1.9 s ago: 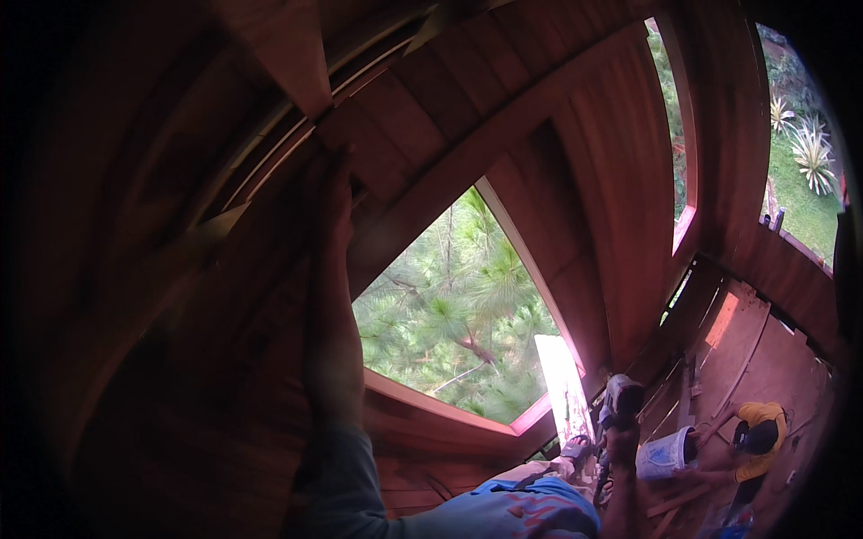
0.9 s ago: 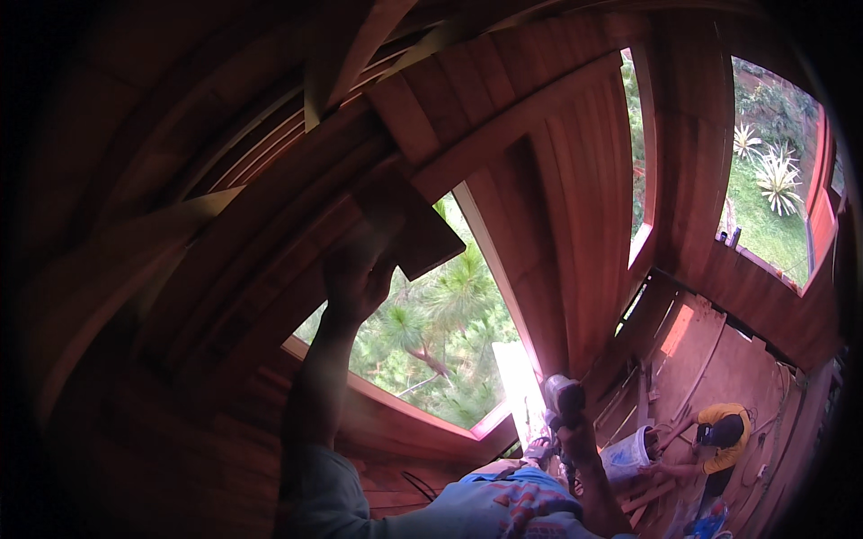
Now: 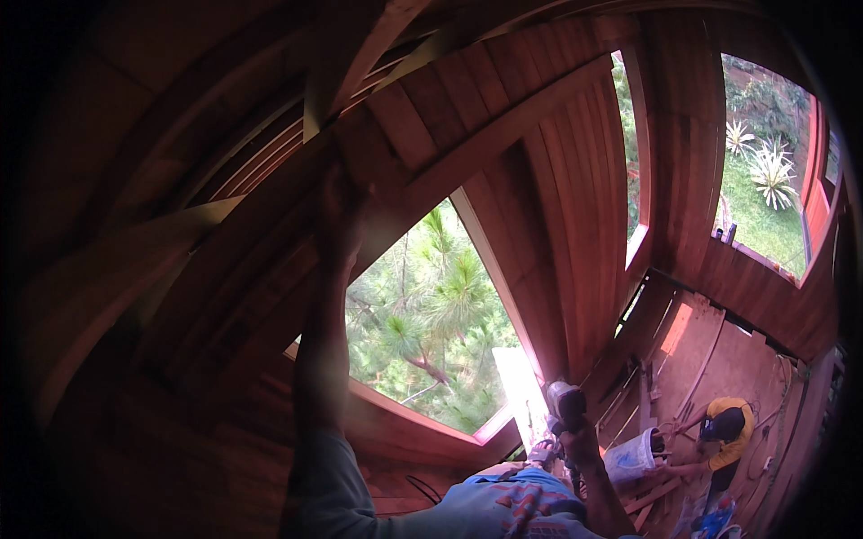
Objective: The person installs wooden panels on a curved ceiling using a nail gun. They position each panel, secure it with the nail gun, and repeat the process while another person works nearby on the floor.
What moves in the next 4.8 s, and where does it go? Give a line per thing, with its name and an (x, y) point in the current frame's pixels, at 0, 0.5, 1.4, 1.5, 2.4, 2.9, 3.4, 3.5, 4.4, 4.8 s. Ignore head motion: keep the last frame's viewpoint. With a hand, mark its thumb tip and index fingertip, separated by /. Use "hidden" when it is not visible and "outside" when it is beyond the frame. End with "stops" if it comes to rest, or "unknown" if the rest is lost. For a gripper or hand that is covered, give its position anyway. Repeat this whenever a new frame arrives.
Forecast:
short wooden panel: (367, 152) (371, 153) (360, 157) (360, 156) (482, 465) (519, 451) (531, 448) (534, 450) (360, 147) (364, 148)
left hand: (373, 185)/(347, 162) (373, 154)/(351, 141) (365, 162)/(347, 151) (363, 163)/(345, 151) (463, 459)/(490, 451) (536, 435)/(561, 421) (536, 421)/(547, 409) (536, 429)/(553, 412) (361, 146)/(355, 141) (359, 146)/(355, 147)

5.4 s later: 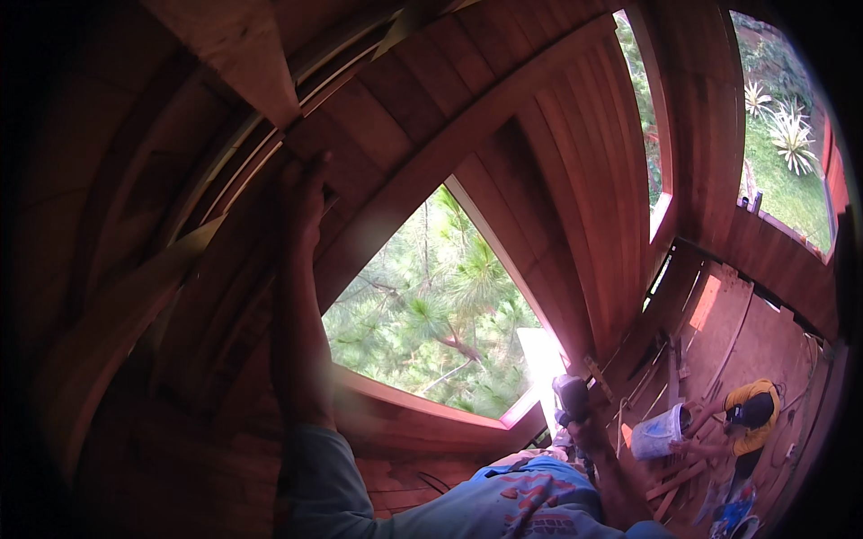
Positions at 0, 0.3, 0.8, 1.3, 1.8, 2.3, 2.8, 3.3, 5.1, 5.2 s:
pneumatic nail gun: (570, 403) (571, 401) (570, 400) (572, 402) (574, 403) (571, 404) (569, 403) (572, 403) (507, 230) (482, 213)
short wooden panel: (333, 156) (331, 157) (334, 152) (335, 155) (338, 153) (334, 156) (330, 159) (332, 158) (361, 172) (358, 169)
right hand: (570, 425)/(571, 414) (570, 421)/(569, 414) (565, 422)/(570, 417) (566, 419)/(571, 417) (565, 416)/(571, 417) (568, 420)/(572, 417) (565, 420)/(569, 415) (564, 418)/(570, 415) (501, 268)/(504, 260) (472, 251)/(477, 245)

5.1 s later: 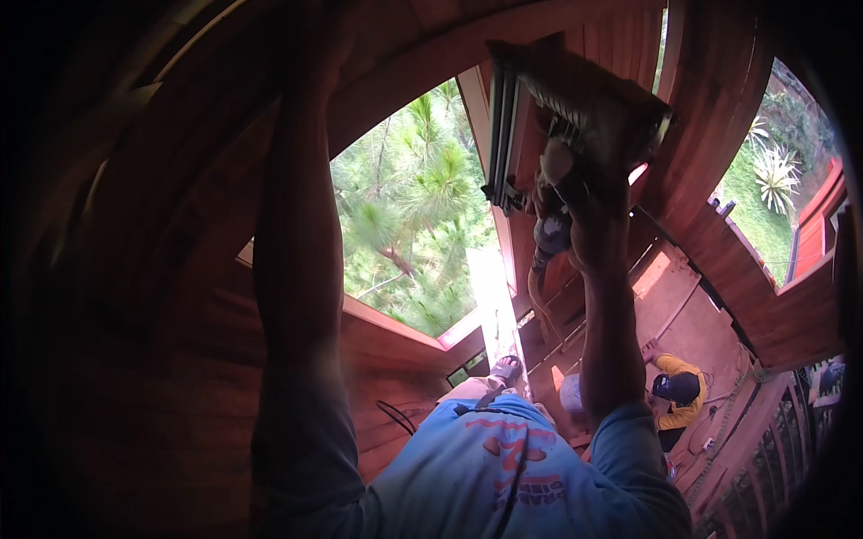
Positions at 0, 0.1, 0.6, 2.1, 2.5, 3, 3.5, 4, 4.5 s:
pneumatic nail gun: (564, 124) (545, 96) (493, 56) (489, 62) (476, 64) (461, 66) (459, 64) (473, 60) outside
short wooden panel: (384, 24) (383, 20) (387, 10) (388, 16) (384, 14) (377, 10) (378, 6) (376, 6) (386, 3)
right hand: (551, 160)/(546, 155) (527, 131)/(523, 130) (481, 90)/(483, 101) (476, 90)/(479, 102) (463, 102)/(471, 120) (445, 101)/(447, 122) (444, 107)/(453, 124) (452, 100)/(465, 114) (509, 22)/(512, 36)

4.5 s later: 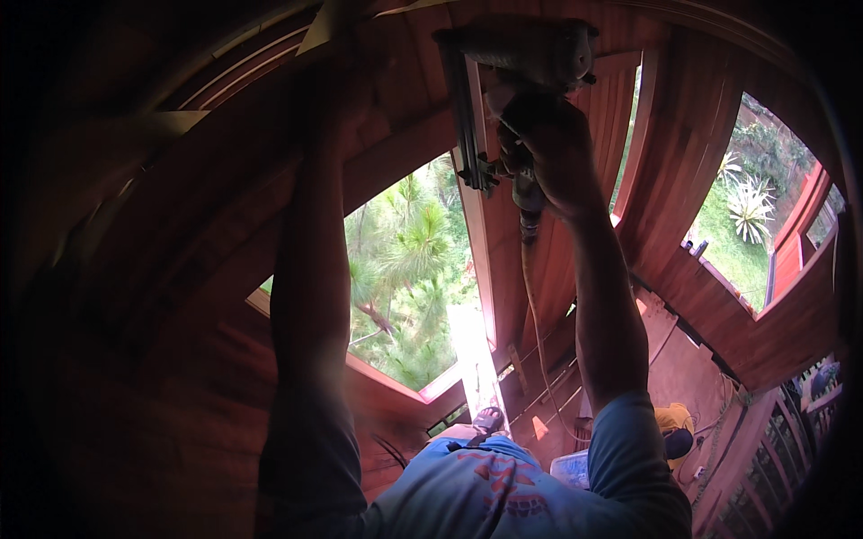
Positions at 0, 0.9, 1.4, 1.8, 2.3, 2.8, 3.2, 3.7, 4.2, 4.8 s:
pneumatic nail gun: (512, 81) (546, 125) (546, 169) (517, 107) (470, 54) (464, 54) (465, 55) (447, 55) (511, 105) (564, 405)
left hand: (384, 68)/(372, 65) (379, 69)/(380, 63) (362, 64)/(349, 58) (357, 70)/(354, 61) (358, 78)/(357, 67) (373, 69)/(372, 60) (383, 75)/(381, 67) (385, 77)/(387, 68) (384, 72)/(379, 71) (367, 141)/(357, 113)
right hand: (506, 107)/(506, 118) (533, 149)/(528, 156) (534, 191)/(530, 171) (502, 137)/(500, 117) (449, 87)/(461, 99) (456, 84)/(459, 101) (461, 94)/(467, 107) (437, 92)/(448, 99) (496, 129)/(504, 145) (555, 413)/(554, 414)

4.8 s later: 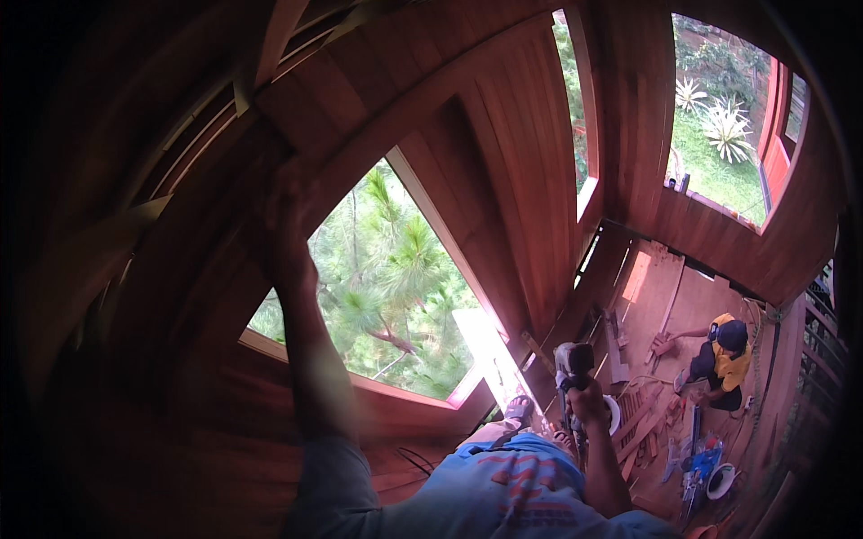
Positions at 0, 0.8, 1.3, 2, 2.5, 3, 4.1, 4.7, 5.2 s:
pneumatic nail gun: (573, 373) (569, 423) (591, 440) (528, 455) (517, 464) (527, 478) (563, 466) (617, 433) (588, 404)
short wooden panel: hidden hidden hidden (574, 492) (574, 492) (565, 494) (680, 395) (445, 167) (245, 153)
left hand: (292, 184)/(284, 162) (466, 428)/(461, 430) (492, 393)/(490, 388) (539, 396)/(541, 396) (574, 468)/(576, 466) (562, 486)/(565, 489) (660, 395)/(663, 386) (434, 205)/(419, 186) (253, 178)/(243, 173)
right hand: (565, 383)/(565, 385) (561, 441)/(564, 431) (578, 446)/(583, 441) (515, 452)/(536, 454) (503, 460)/(525, 469) (519, 473)/(530, 483) (553, 476)/(573, 470) (608, 445)/(611, 440) (577, 417)/(581, 410)

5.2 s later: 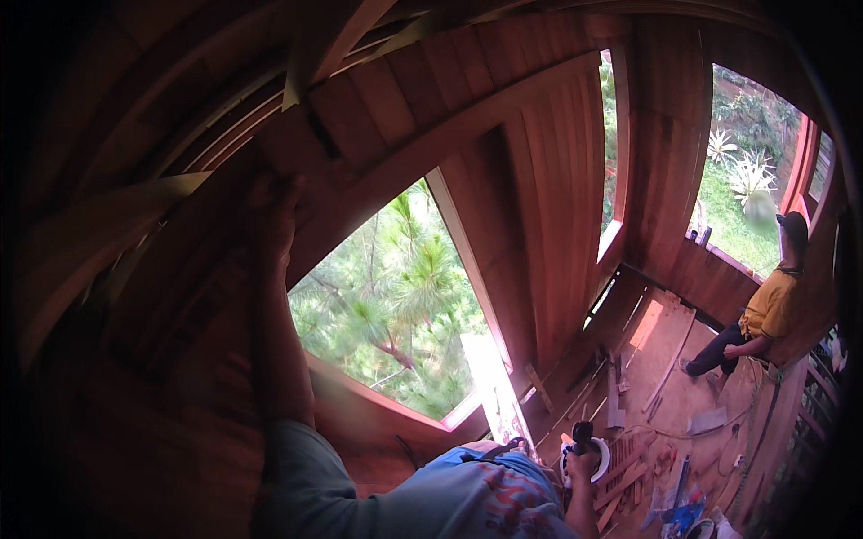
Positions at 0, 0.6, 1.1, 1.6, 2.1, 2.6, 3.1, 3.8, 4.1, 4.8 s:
pneumatic nail gun: (581, 442) (567, 424) (576, 439) (571, 435) (566, 432) (559, 426) (558, 422) (556, 428) (557, 428) (551, 418)
short wooden panel: (297, 154) (313, 158) (312, 163) (313, 162) (312, 158) (314, 154) (313, 153) (294, 165) (303, 164) (304, 162)
left hand: (299, 178)/(288, 171) (303, 167)/(298, 167) (306, 168)/(299, 172) (304, 168)/(298, 177) (304, 164)/(299, 167) (302, 162)/(297, 162) (302, 159)/(292, 155) (281, 165)/(268, 164) (289, 165)/(273, 161) (290, 167)/(276, 164)
right hand: (569, 453)/(574, 446) (562, 439)/(565, 430) (573, 457)/(575, 453) (568, 452)/(572, 441) (565, 450)/(569, 439) (558, 440)/(560, 433) (559, 438)/(561, 431) (555, 444)/(559, 434) (556, 444)/(561, 434) (554, 435)/(554, 423)

